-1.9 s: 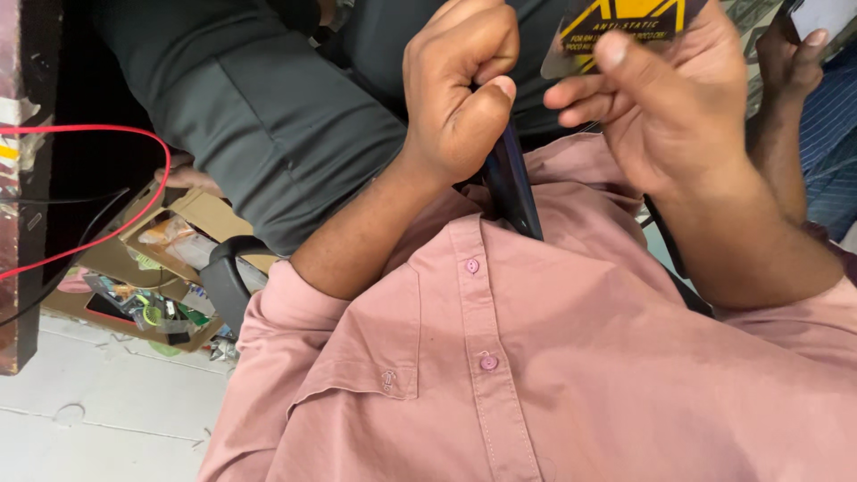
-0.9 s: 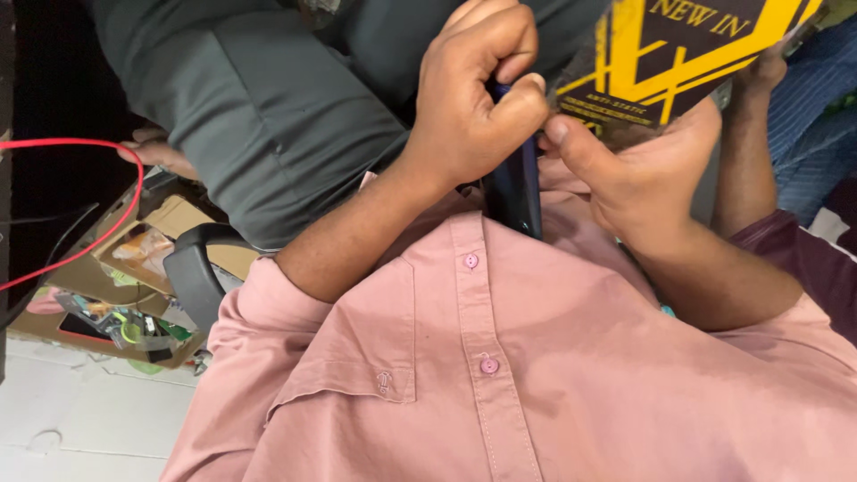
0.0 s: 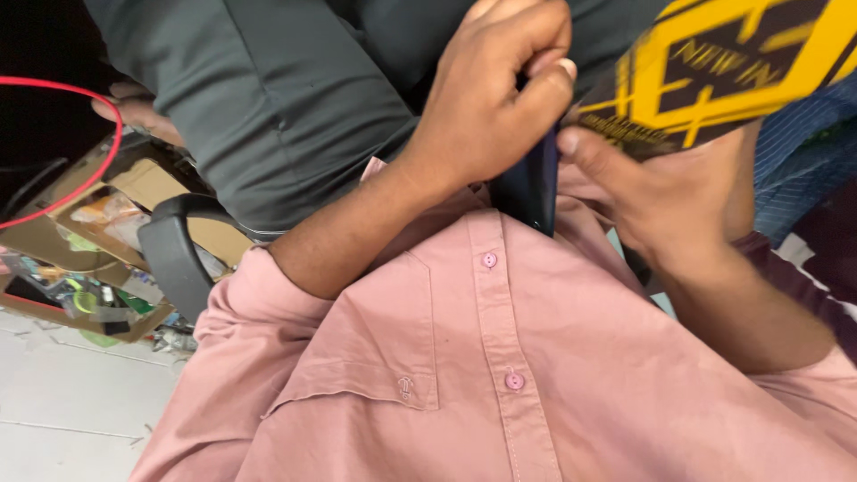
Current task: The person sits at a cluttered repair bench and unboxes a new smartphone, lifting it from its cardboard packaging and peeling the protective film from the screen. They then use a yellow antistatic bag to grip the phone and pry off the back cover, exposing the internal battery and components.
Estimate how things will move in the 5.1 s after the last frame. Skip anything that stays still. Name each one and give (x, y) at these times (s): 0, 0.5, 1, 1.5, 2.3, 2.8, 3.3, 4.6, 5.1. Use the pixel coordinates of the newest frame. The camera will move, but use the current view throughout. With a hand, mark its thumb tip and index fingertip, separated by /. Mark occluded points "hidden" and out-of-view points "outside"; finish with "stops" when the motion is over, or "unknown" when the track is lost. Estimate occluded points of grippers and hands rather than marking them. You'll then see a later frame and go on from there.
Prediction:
yellow and black antistatic plastic sheet: (723, 60) (723, 21) (725, 123) (685, 127) (610, 120) (553, 127) (584, 129) hidden hidden
smartphone body with battery: (528, 174) (537, 169) (531, 181) (517, 164) (495, 133) (471, 137) (476, 139) (435, 42) (470, 58)
blue phone back cover: (549, 167) (566, 155) (554, 165) (536, 161) (506, 136) (477, 139) (489, 139) (391, 34) (475, 49)
left hand: (563, 68)/(532, 64) (578, 54)/(563, 57) (572, 74)/(565, 75) (565, 94)/(532, 68) (532, 94)/(510, 40) (490, 87)/(470, 47) (488, 80)/(461, 46) outside outside
right hand: (566, 131)/(621, 63) (587, 95)/(626, 46) (571, 169)/(590, 141) (554, 193)/(568, 158) (525, 186)/(537, 153) (498, 210)/(526, 168) (517, 200)/(531, 174) unknown

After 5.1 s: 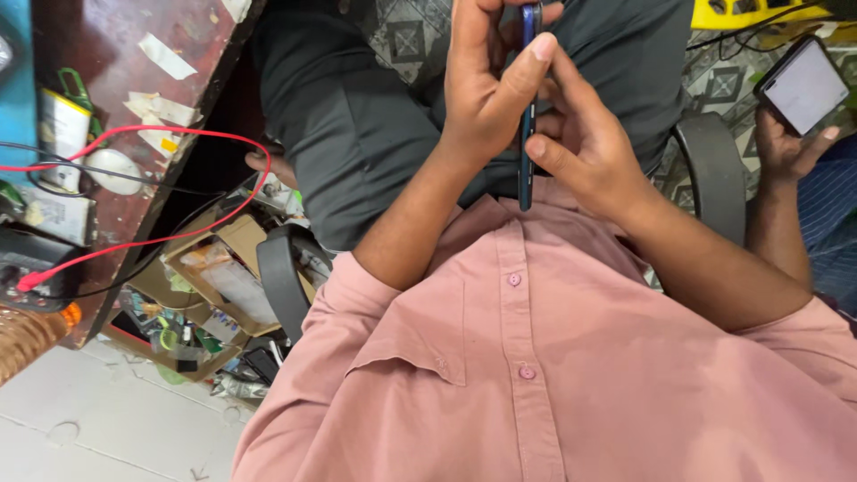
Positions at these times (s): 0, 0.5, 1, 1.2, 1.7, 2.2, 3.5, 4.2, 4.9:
smartphone body with battery: (525, 114) (588, 72) (605, 74) (589, 80) (600, 108) (598, 147) (596, 119) (606, 76) (584, 75)
blue phone back cover: (529, 107) (526, 109) (516, 120) (510, 122) (538, 131) (545, 168) (538, 116) (272, 29) hidden
left hand: (541, 44)/outside (534, 35)/(516, 10) (497, 37)/(522, 54) (489, 41)/(519, 59) (553, 52)/(566, 35) (582, 88)/(598, 104) (555, 31)/(597, 19) (126, 83)/(136, 56) unknown
right hand: (542, 147)/(554, 57) (610, 105)/(595, 43) (666, 76)/(585, 43) (647, 86)/(573, 49) (594, 127)/(596, 97) (580, 198)/(578, 188) (612, 116)/(665, 70) (619, 44)/(644, 4) (596, 35)/outside

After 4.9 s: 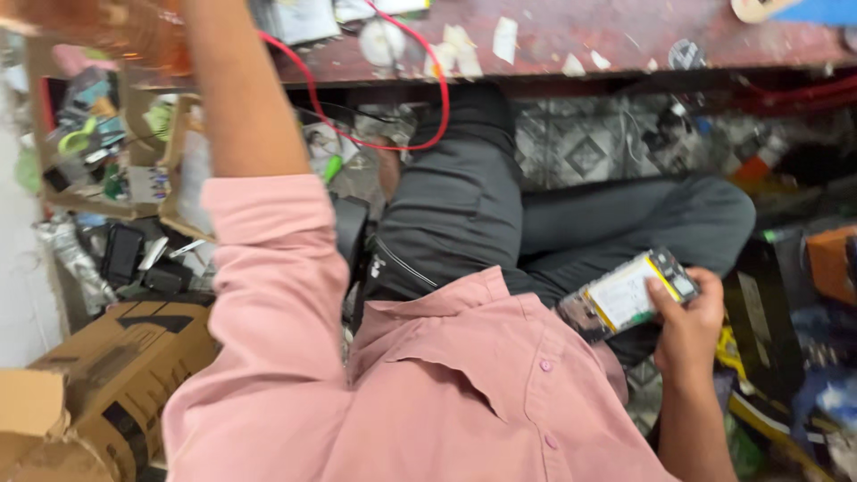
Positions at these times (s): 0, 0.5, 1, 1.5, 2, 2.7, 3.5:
smartphone body with battery: (627, 295) (623, 235) (564, 235) (559, 246) (561, 256) (581, 69) (553, 35)
right hand: (655, 281)/(683, 269) (678, 275)/(692, 245) (582, 302)/(588, 265) (633, 295)/(586, 271) (548, 299)/(548, 277) (592, 182)/(580, 157) (655, 53)/(635, 54)

